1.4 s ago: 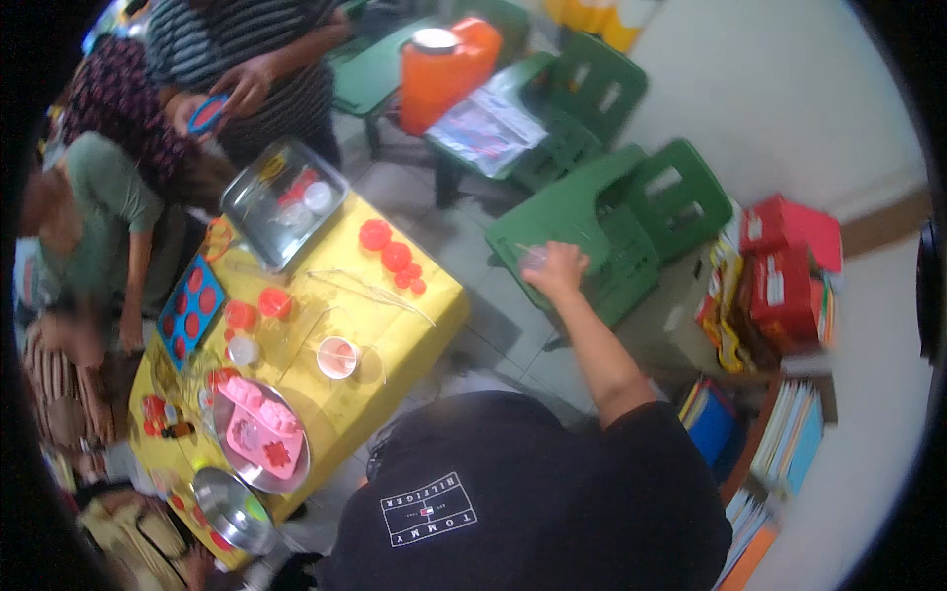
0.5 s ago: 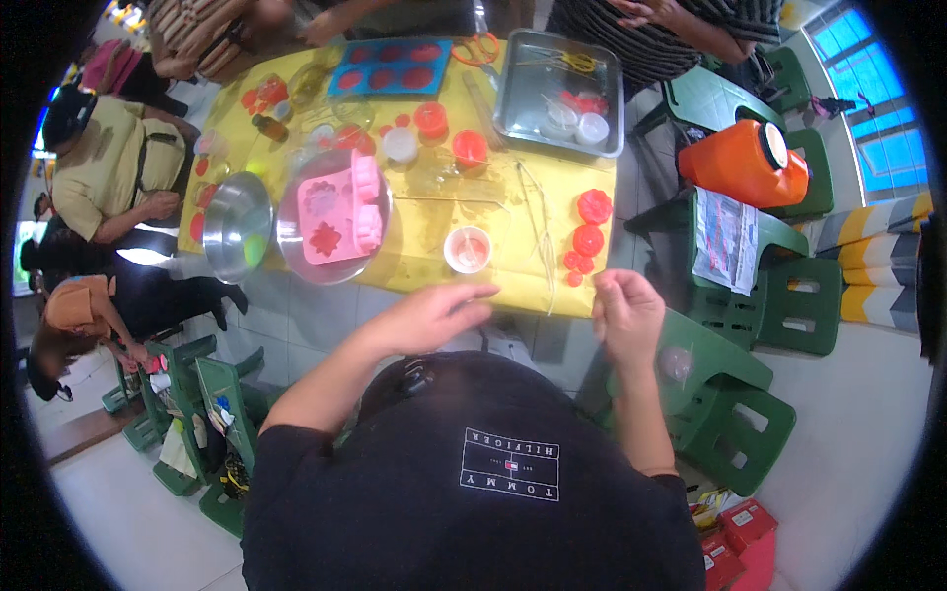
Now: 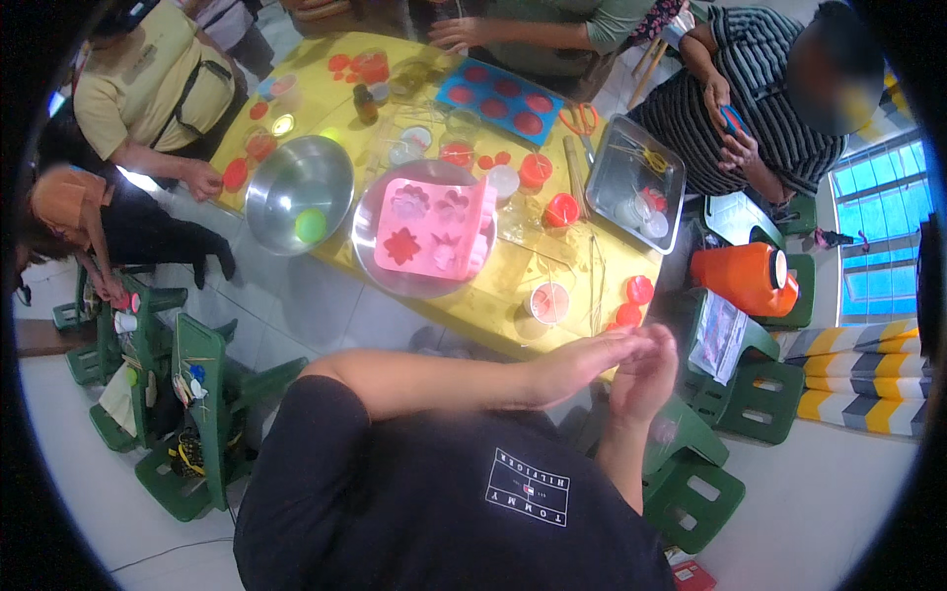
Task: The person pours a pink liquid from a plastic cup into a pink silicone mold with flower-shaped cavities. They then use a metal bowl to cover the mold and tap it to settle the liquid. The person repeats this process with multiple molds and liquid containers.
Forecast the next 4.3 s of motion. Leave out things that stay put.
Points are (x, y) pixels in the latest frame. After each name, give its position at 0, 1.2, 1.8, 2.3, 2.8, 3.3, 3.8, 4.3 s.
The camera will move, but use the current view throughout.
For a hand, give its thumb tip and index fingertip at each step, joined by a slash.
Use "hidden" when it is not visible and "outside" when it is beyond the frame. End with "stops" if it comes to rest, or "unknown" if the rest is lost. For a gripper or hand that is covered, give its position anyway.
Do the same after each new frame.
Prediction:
left hand: (627, 342)/(654, 343) (661, 425)/(694, 386) (659, 407)/(670, 357) (641, 378)/(626, 357) (637, 378)/(613, 374) (625, 386)/(604, 380) (635, 398)/(612, 384) (639, 402)/(621, 386)
right hand: (677, 348)/(655, 327) (691, 327)/(651, 308) (687, 372)/(614, 329) (608, 404)/(596, 393) (576, 413)/(578, 387) (568, 421)/(571, 407) (577, 424)/(583, 405) (582, 423)/(595, 408)

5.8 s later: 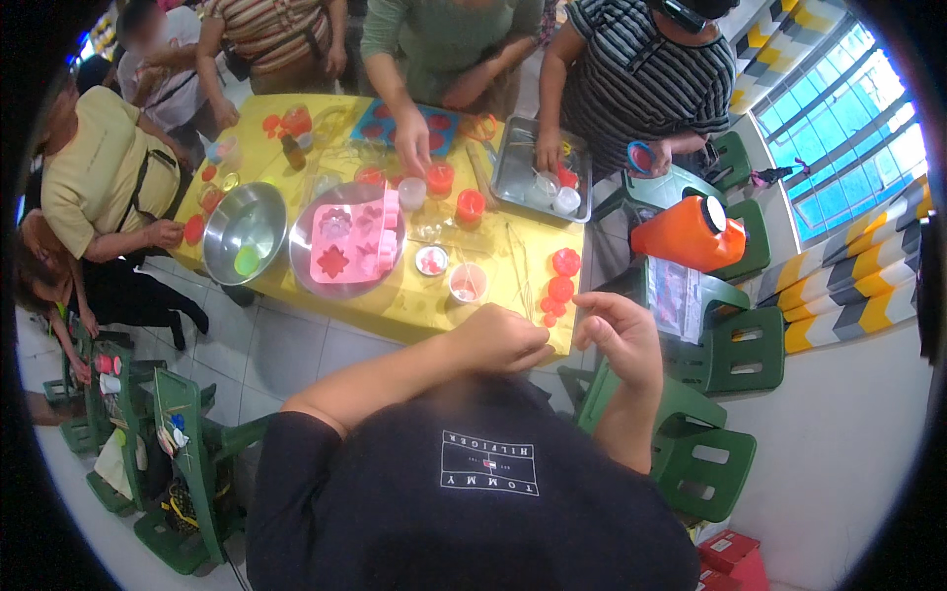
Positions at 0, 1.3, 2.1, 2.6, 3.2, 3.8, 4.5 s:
pink silicone flower mold: (354, 239) (354, 239) (356, 239) (364, 246) (372, 246) (369, 240) (342, 238)
left hand: (546, 351)/(526, 347) (408, 290)/(405, 275) (304, 256)/(302, 255) (314, 252)/(314, 254) (328, 251)/(319, 256) (310, 233)/(323, 233) (276, 230)/(304, 210)
right hand: (586, 320)/(578, 301) (496, 271)/(491, 267) (389, 225)/(411, 203) (385, 244)/(405, 217) (400, 236)/(414, 211) (411, 227)/(423, 201) (388, 244)/(409, 211)

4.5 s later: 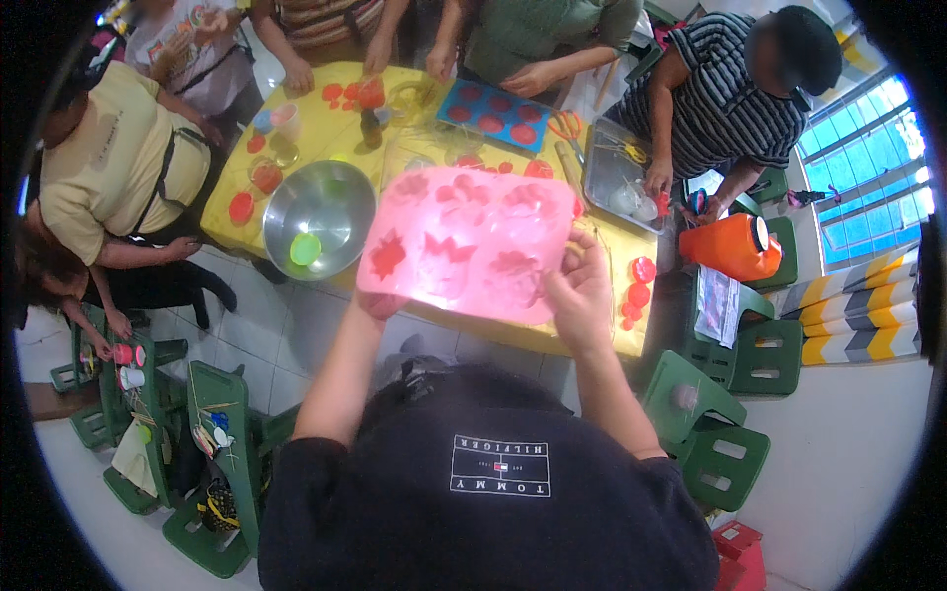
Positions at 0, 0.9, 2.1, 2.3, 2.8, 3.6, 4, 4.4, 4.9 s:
pink silicone flower mold: (466, 244) (428, 342) hidden hidden hidden hidden (412, 312) (434, 275) (439, 265)
stainless steel bowl: (448, 237) (448, 237) (451, 234) (451, 233) (458, 235) (502, 203) (539, 204) (562, 211) (571, 220)
right hand: (544, 265)/(562, 231) (498, 335)/(495, 303) (486, 279)/(488, 255) (486, 279)/(487, 256) (496, 286)/(499, 255) (552, 264)/(546, 238) (589, 267)/(580, 248) (607, 283)/(604, 257) (614, 294)/(617, 270)

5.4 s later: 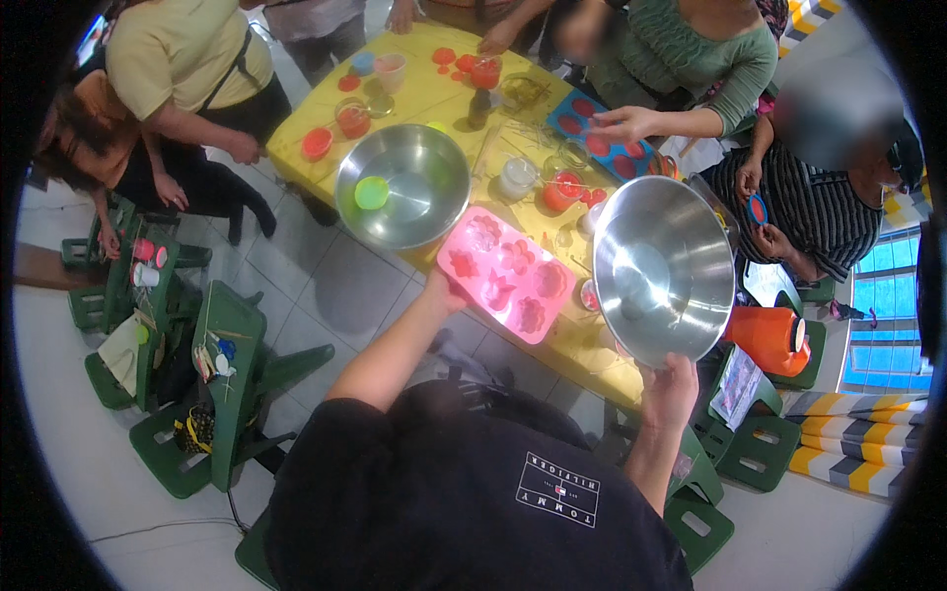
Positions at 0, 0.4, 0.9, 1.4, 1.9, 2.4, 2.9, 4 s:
stainless steel bowl: (663, 272) (656, 269) (647, 247) (616, 184) (581, 129) (569, 120) (567, 113) (583, 130)
left hand: (454, 244)/(479, 245) (434, 263)/(447, 263) (446, 269)/(453, 274) (446, 276)/(450, 280) (442, 283)/(442, 283) (437, 271)/(437, 271) (440, 273)/(442, 275) (460, 278)/(460, 280)
right hand: (673, 355)/(681, 333) (669, 354)/(674, 330) (664, 335)/(668, 310) (650, 272)/(646, 254) (627, 198)/(621, 187) (610, 178)/(606, 165) (610, 175)/(608, 164) (626, 195)/(623, 179)

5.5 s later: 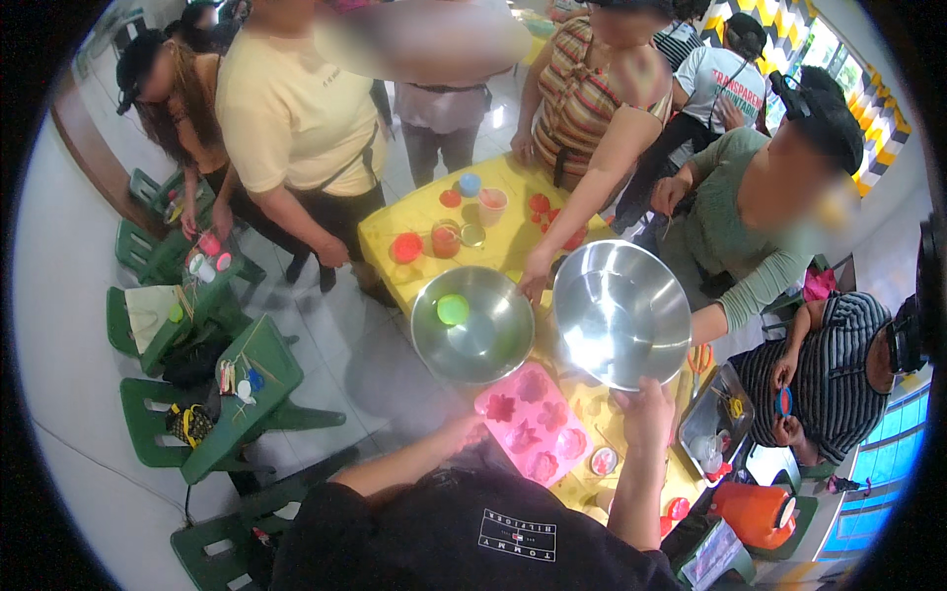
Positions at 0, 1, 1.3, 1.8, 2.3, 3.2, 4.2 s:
stainless steel bowl: (621, 315) (597, 322) (583, 332) (535, 371) (504, 399) (479, 410) (457, 407)
left hand: (487, 416)/(488, 417) (458, 389)/(459, 385) (466, 383)/(464, 375) (509, 451)/(513, 450) (518, 489)/(529, 486) (537, 488)/(544, 475) (518, 503)/(526, 492)
right hand: (647, 377)/(645, 366) (632, 387)/(630, 372) (619, 397)/(616, 380) (570, 431)/(575, 409) (536, 454)/(546, 432) (518, 453)/(523, 434) (498, 446)/(505, 424)

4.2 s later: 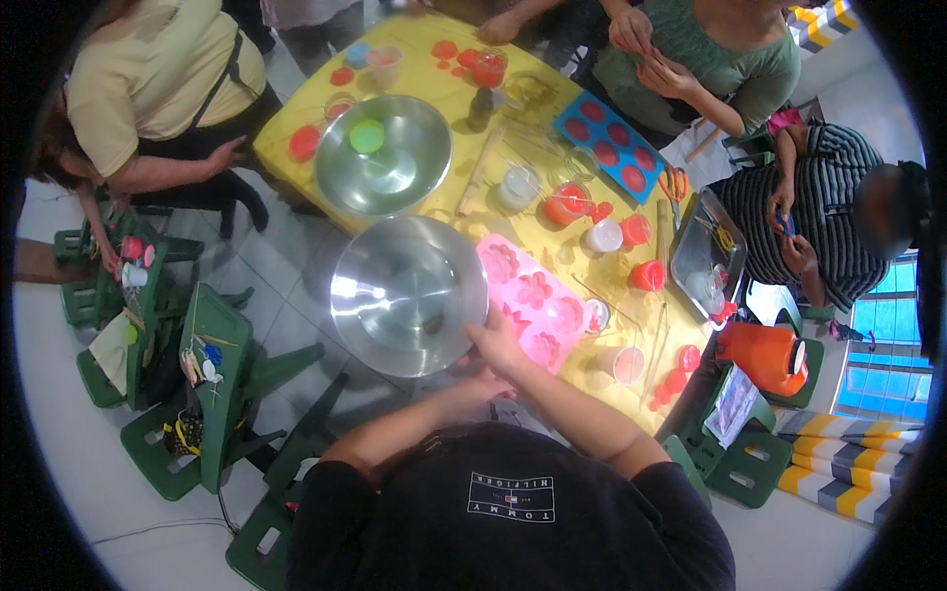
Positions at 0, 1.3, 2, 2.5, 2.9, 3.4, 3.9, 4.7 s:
stainless steel bowl: (408, 295) (554, 198) (723, 473) (687, 561) (653, 553) (631, 526) (620, 519) (630, 530)
left hand: (514, 385)/(520, 369) (393, 264)/(398, 267) (587, 320)/(588, 323) (684, 466)/(681, 464) (669, 489)/(666, 487) (651, 483)/(649, 480) (662, 481)/(660, 477) (589, 380)/(609, 373)
right hand: (468, 327)/(469, 299) (554, 262)/(562, 237) (686, 519)/(697, 501) (647, 575)/(650, 570) (615, 553)/(614, 555) (595, 522)/(595, 519) (586, 515)/(585, 508) (570, 499)/(569, 501)

